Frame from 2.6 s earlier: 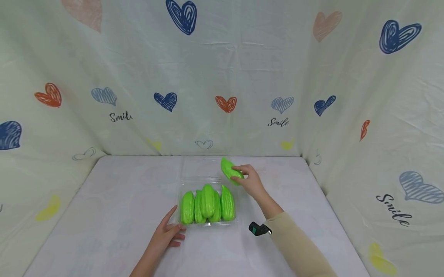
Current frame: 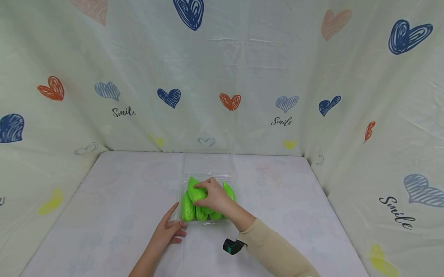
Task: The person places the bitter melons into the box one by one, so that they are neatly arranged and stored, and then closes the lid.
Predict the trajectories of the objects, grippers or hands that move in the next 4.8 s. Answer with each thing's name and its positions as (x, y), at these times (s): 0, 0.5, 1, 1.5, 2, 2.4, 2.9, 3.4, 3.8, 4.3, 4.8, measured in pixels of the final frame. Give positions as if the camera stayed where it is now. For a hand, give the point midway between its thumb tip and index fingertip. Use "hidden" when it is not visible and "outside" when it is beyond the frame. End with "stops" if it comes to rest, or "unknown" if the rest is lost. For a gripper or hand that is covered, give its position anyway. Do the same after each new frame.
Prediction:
left hand: (177, 215) (177, 215) (177, 215) (177, 215) (176, 214) (170, 212) (168, 199) (171, 183) (174, 175) (177, 172) (179, 175)
right hand: (190, 198) (187, 201) (187, 203) (187, 205) (191, 201) (200, 193) (211, 186) (223, 176) (228, 170) stops

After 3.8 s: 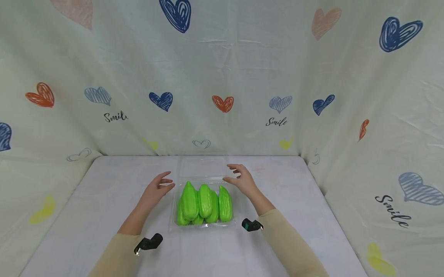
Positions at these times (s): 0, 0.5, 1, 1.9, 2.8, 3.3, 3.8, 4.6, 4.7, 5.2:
left hand: (168, 179) (171, 176) (173, 179) (174, 179) (173, 172) (171, 162) (169, 156) (165, 155) (165, 156) (164, 165)
right hand: (223, 172) (225, 171) (225, 173) (225, 175) (226, 167) (227, 158) (228, 156) (230, 156) (230, 157) (231, 164)

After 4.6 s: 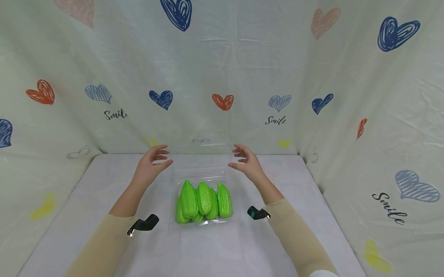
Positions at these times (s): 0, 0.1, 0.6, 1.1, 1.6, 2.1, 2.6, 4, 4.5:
left hand: (166, 154) (165, 154) (164, 164) (165, 176) (166, 190) (164, 197) (164, 202) (165, 212) (167, 216)
right hand: (230, 155) (230, 156) (231, 162) (232, 172) (234, 181) (235, 191) (235, 198) (233, 210) (234, 210)

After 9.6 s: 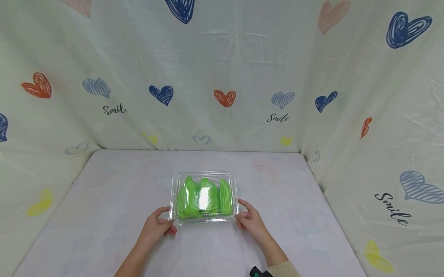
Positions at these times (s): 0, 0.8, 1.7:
left hand: (168, 217) (174, 209) unknown

